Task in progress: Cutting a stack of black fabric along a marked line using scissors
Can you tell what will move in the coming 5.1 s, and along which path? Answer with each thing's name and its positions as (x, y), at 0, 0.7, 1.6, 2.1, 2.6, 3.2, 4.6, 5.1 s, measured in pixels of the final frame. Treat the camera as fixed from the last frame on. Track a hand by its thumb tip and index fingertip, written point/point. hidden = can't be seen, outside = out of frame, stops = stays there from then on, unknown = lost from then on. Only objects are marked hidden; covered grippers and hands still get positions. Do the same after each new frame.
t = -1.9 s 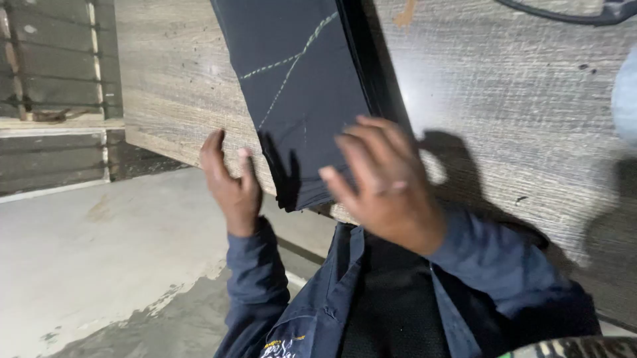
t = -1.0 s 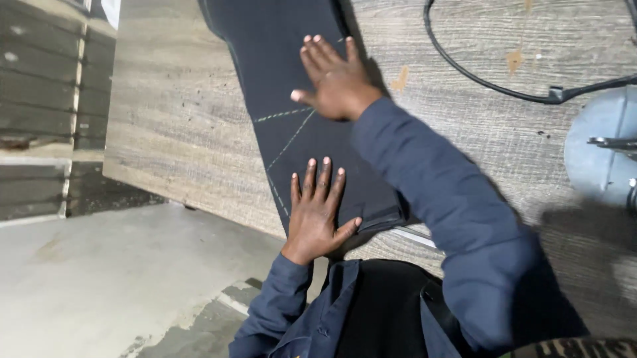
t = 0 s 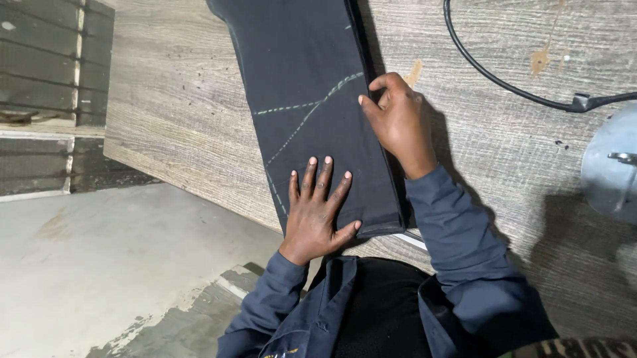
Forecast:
stack of black fabric with chalk lines: (307, 104) (307, 104) (328, 104) (346, 86) (352, 88) (342, 109) (302, 186) (273, 210)
metal scissors with black handles: (418, 243) (418, 243) (418, 243) (418, 243) (418, 243) (418, 243) (418, 243) (436, 268)
left hand: (361, 224)/(351, 175) (364, 221)/(352, 174) (366, 220)/(354, 173) (365, 216)/(354, 169) (366, 215)/(354, 170) (316, 206)/(324, 194) (382, 206)/(385, 207) (358, 197)/(374, 207)
right hand: (362, 100)/(374, 91) (363, 110)/(369, 108) (377, 150)/(390, 158) (371, 125)/(373, 113) (362, 149)/(371, 144) (345, 191)/(343, 178) (452, 254)/(442, 232) (448, 307)/(460, 291)

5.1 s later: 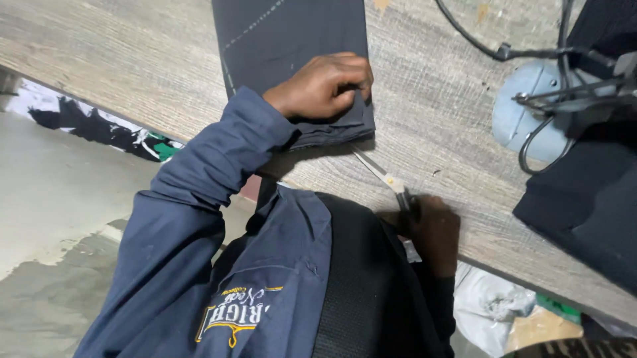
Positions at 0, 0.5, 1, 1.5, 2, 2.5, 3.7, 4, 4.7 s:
stack of black fabric with chalk lines: (294, 40) (278, 32) (279, 33) (283, 26) (299, 5) (309, 10) outside (318, 0) (312, 9)
metal scissors with black handles: (392, 183) (477, 217) (444, 126) (448, 115) (427, 115) (472, 111) (399, 125) (394, 134) (382, 130)
left hand: (349, 87)/(368, 96) (356, 105)/(360, 108) (353, 105)/(367, 95) (360, 99)/(369, 88) (371, 89)/(376, 85) (371, 86)/(378, 82) (382, 89)/(383, 89) (378, 92)/(378, 89) (373, 92)/(372, 88)
right hand: (402, 214)/(412, 200) (464, 242)/(482, 217) (462, 165)/(474, 121) (470, 142)/(480, 101) (463, 144)/(474, 97) (513, 138)/(536, 87) (448, 143)/(456, 103) (449, 137)/(454, 122) (421, 161)/(433, 122)

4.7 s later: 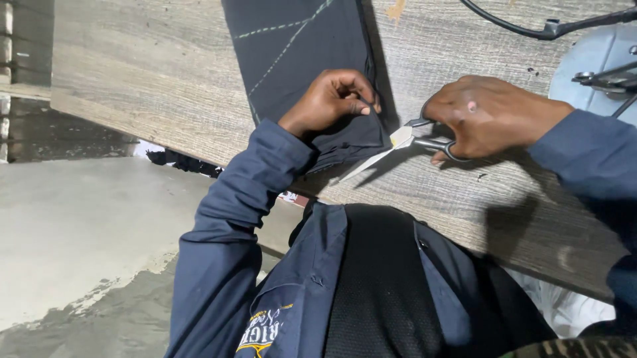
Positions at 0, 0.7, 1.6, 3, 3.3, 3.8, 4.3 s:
stack of black fabric with chalk lines: (302, 48) (294, 56) (279, 52) (318, 20) (335, 7) (336, 2) (331, 24)
metal scissors with black handles: (400, 139) (389, 147) (345, 156) (380, 183) stops
left hand: (374, 108)/(371, 105) (369, 105)/(369, 93) (347, 87)/(348, 72) (346, 108)/(342, 90) (284, 137)/(273, 132) (251, 135)/(296, 122) (351, 142)/(294, 96)
right hand: (437, 169)/(447, 127) (413, 167)/(426, 138) (366, 185)/(381, 151) (350, 76)/(358, 68) (347, 92)/(369, 51) (339, 88)/(361, 25) (332, 82)/(332, 58)

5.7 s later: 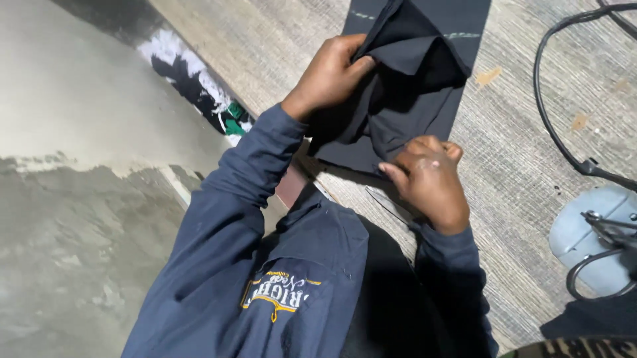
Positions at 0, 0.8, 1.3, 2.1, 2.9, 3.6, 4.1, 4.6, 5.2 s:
stack of black fabric with chalk lines: (413, 70) (405, 54) (399, 49) (383, 56) (378, 57) (392, 78) (388, 60) (387, 54) (392, 48)
metal scissors with black handles: (390, 207) (390, 207) (390, 207) (390, 207) (390, 207) (399, 237) (424, 183) (436, 200) (404, 151)
left hand: (372, 58)/(365, 63) (354, 61)/(360, 55) (369, 53)/(363, 50) (386, 128)/(390, 120) (380, 128)/(384, 119) (391, 125)/(392, 117) (392, 121)/(399, 121) (387, 118)/(390, 117) (393, 130)/(397, 119)
right hand: (380, 169)/(396, 173) (358, 155)/(362, 157) (359, 153)/(361, 147) (374, 188)/(361, 173) (448, 208)/(455, 213) (426, 281)/(428, 262) (433, 231)/(464, 194) (451, 251)/(484, 221) (411, 198)/(428, 160)

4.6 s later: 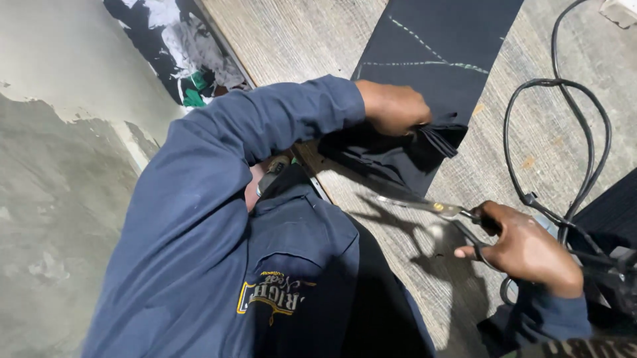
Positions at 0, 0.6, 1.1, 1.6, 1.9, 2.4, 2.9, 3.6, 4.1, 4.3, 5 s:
stack of black fabric with chalk lines: (426, 70) (431, 66) (430, 70) (429, 78) (420, 74) (432, 103) (436, 98) (450, 70) (479, 87) (505, 89) (486, 78)
metal scissors with black handles: (441, 209) (409, 162) (405, 170) (334, 222) (378, 203) (371, 225) stops
left hand: (411, 128)/(412, 128) (413, 140)/(416, 131) (412, 138)/(416, 128) (412, 133)/(416, 127) (415, 128)/(412, 121) (432, 82)/(423, 75) (410, 58)/(397, 59) (421, 188)/(437, 181) (364, 104)/(373, 126) (416, 97)/(415, 110) (364, 115)/(359, 119)
right hand: (455, 255)/(486, 232) (423, 204)/(440, 173) (420, 211)/(445, 190) (378, 240)/(384, 227) (388, 231)/(412, 227) (421, 204)/(422, 206) (448, 191)/(441, 200) (442, 140)/(446, 129) (464, 126)/(463, 111) (491, 135)/(483, 116) (482, 159)/(484, 135)

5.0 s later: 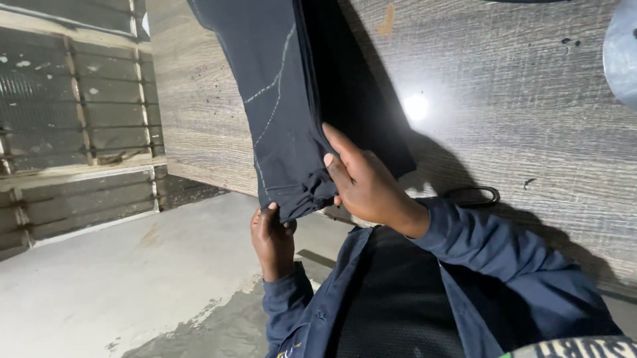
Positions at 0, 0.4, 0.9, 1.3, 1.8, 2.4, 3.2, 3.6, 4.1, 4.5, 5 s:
stack of black fabric with chalk lines: (284, 89) (276, 91) (291, 86) (299, 81) (304, 79) (304, 83) (292, 73) (294, 70) (288, 70) (285, 81) (263, 67)
left hand: (269, 204)/(270, 211) (270, 207)/(271, 214) (273, 206)/(275, 211) (272, 206)/(274, 214) (289, 204)/(292, 217) (300, 202)/(304, 221) (294, 164)/(287, 161) (290, 162)/(291, 159) (283, 177)/(265, 175) (279, 221)/(339, 231) (240, 213)/(208, 193)
right hand: (331, 159)/(324, 129) (323, 158)/(313, 125) (342, 151)/(330, 121) (356, 156)/(349, 134) (364, 164)/(378, 183) (389, 151)/(413, 177) (332, 73)/(331, 57) (328, 85)/(349, 88) (339, 144)/(356, 127) (279, 151)/(305, 163) (242, 149)/(252, 160)

